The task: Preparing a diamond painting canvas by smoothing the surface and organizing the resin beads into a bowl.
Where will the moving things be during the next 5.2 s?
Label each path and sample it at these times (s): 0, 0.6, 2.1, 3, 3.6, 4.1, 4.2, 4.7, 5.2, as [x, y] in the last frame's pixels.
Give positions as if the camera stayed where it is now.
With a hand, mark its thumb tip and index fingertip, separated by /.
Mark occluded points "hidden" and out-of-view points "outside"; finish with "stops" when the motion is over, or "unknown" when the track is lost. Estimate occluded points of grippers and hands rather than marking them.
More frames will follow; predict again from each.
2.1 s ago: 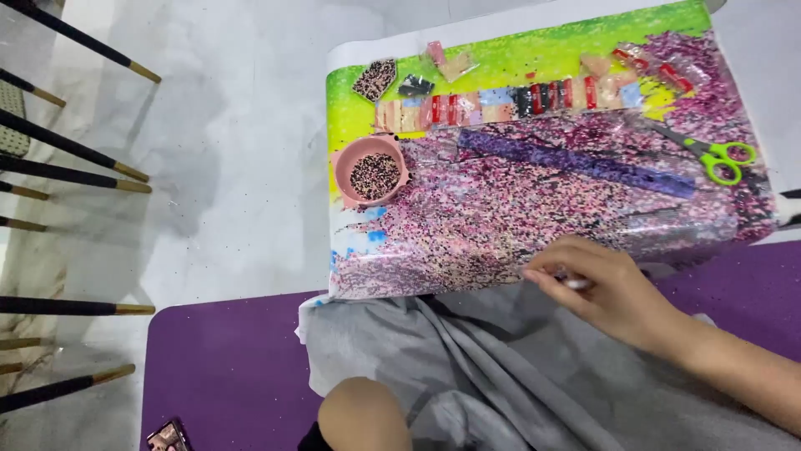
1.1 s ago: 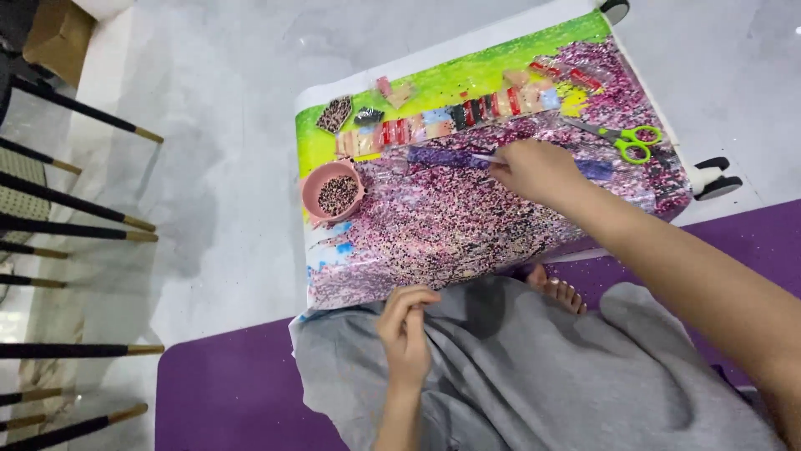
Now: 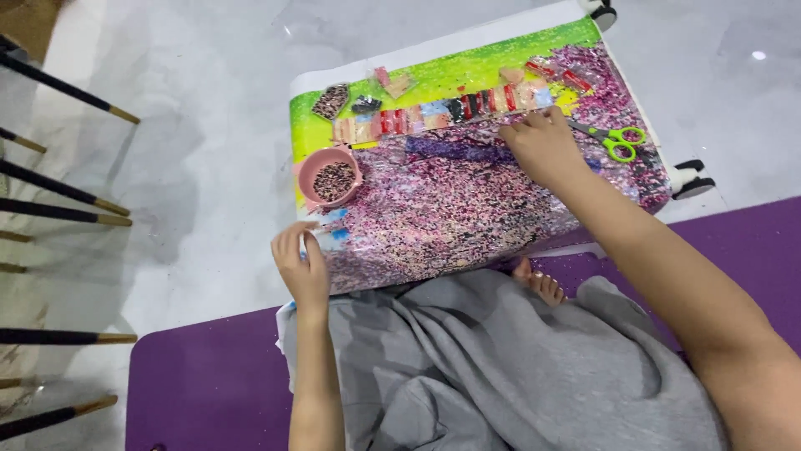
left hand: [309, 237]/[319, 228] [283, 253]/[280, 243] [271, 287]/[305, 277] [276, 285]/[307, 279] [414, 308]/[416, 303] [426, 307]/[432, 288] [427, 311]/[434, 294] [427, 316]/[431, 303] [425, 302]/[429, 296]
right hand: [517, 140]/[510, 136] [527, 142]/[515, 138] [422, 259]/[413, 209] [424, 254]/[416, 205] stops

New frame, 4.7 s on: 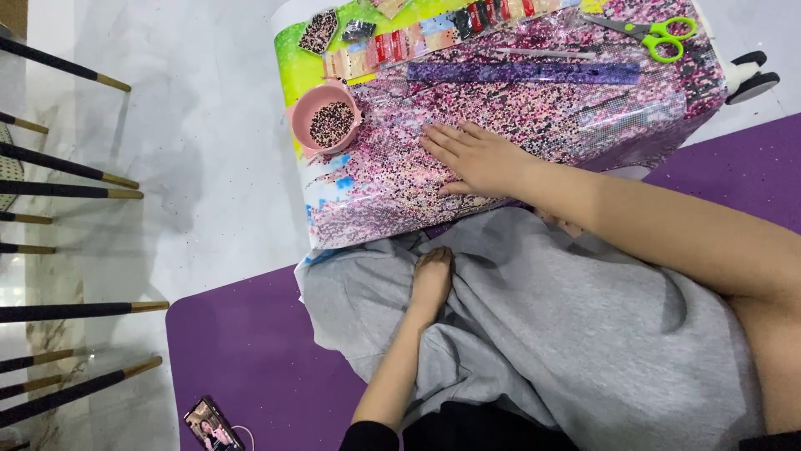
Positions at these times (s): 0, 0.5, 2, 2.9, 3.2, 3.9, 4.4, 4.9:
left hand: [443, 265]/[447, 251] [439, 250]/[443, 244] [446, 264]/[449, 256] [448, 265]/[452, 262] [448, 260]/[451, 250] [447, 250]/[449, 238] stops
right hand: [437, 194]/[423, 143] [438, 195]/[422, 143] [437, 194]/[421, 142] [435, 194]/[421, 143] [434, 194]/[420, 144] [334, 59]/[346, 75] [297, 112]/[292, 105] [310, 106]/[300, 101]

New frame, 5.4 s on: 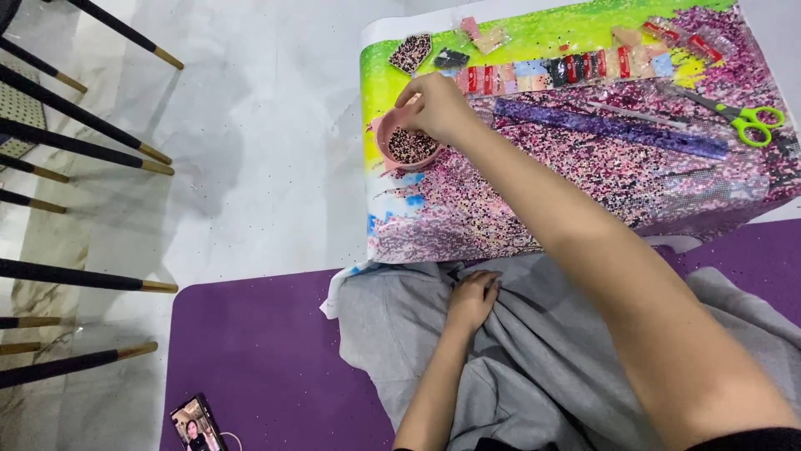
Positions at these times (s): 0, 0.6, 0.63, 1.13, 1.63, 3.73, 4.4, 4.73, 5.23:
left hand: [497, 282]/[501, 274] [498, 283]/[502, 274] [498, 283]/[503, 274] [498, 282]/[503, 274] [495, 282]/[505, 274] [667, 156]/[664, 161] [595, 282]/[561, 299] [591, 287]/[556, 300] [590, 292]/[558, 308]
right hand: [399, 125]/[396, 109] [407, 127]/[397, 108] [407, 126]/[396, 106] [407, 116]/[396, 106] [398, 109]/[399, 96] outside [617, 295]/[608, 287] [602, 314]/[587, 299] [616, 318]/[605, 304]

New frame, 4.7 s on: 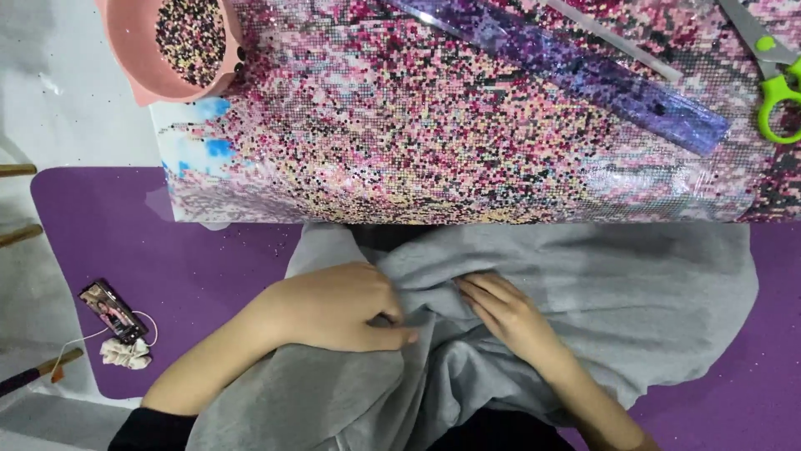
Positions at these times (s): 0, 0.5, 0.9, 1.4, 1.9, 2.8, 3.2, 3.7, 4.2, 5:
left hand: [413, 330]/[357, 347] [410, 335]/[360, 352] [443, 293]/[402, 263] [458, 300]/[459, 289] [450, 303]/[455, 303] [430, 277]/[435, 265] [380, 213]/[390, 214] [3, 28]/outside outside [279, 269]/[333, 285]
right hand: [469, 299]/[454, 283] [488, 300]/[482, 282] [581, 248]/[543, 240] [546, 248]/[512, 240] [533, 265]/[508, 256] [551, 270]/[537, 264] outside outside [156, 253]/[84, 95] [517, 292]/[519, 281]

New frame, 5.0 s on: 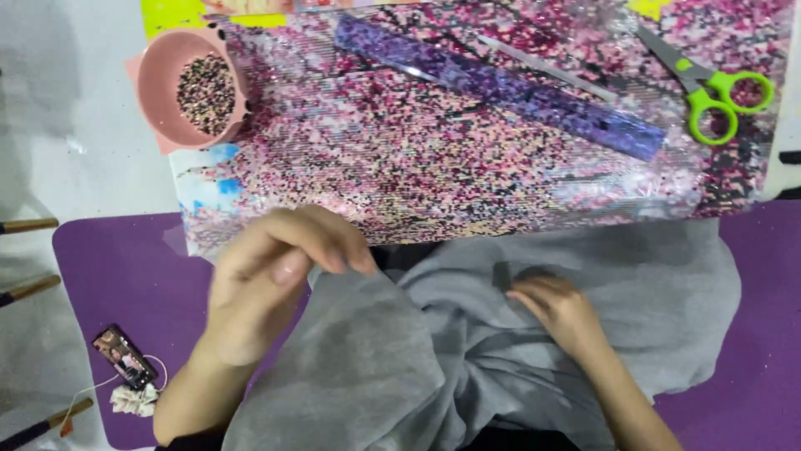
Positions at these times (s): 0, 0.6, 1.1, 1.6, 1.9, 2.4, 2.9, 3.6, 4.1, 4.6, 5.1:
left hand: [299, 254]/[338, 268] [457, 263]/[478, 269] [436, 248]/[460, 257] [417, 242]/[441, 255] [395, 241]/[420, 253] [166, 190]/[198, 182] [40, 129]/[73, 115] [107, 143]/[127, 125] [285, 171]/[303, 142] [397, 179]/[397, 134] [442, 126]/[436, 91]
right hand: [511, 301]/[512, 291] [517, 268]/[518, 262] [520, 303]/[514, 289] [529, 316]/[519, 311] [555, 310]/[542, 305] [268, 174]/[265, 160] [153, 94]/[149, 101] [162, 88]/[132, 68] [408, 149]/[397, 107] [453, 148]/[445, 95] [471, 139]/[465, 83]

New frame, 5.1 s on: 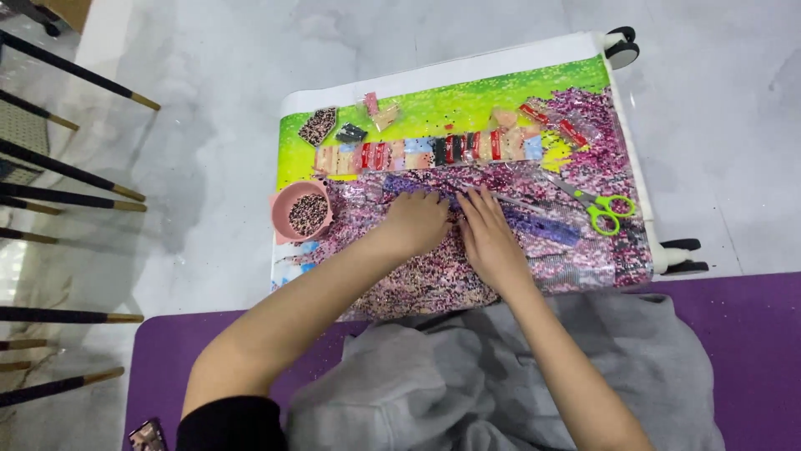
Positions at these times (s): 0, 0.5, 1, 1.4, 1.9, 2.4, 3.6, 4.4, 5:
left hand: [448, 225]/[444, 207] [459, 233]/[456, 201] [455, 234]/[441, 200] [449, 228]/[438, 194] [454, 265]/[442, 226] [417, 268]/[402, 230] [419, 275]/[391, 239] [421, 280]/[402, 238] [419, 277]/[400, 237]
right hand: [463, 225]/[457, 197] [464, 228]/[459, 203] [463, 231]/[458, 204] [464, 232]/[457, 206] [455, 237]/[449, 211] [447, 243]/[447, 219] [451, 239]/[443, 218] [428, 245]/[430, 224] [431, 241]/[430, 215]

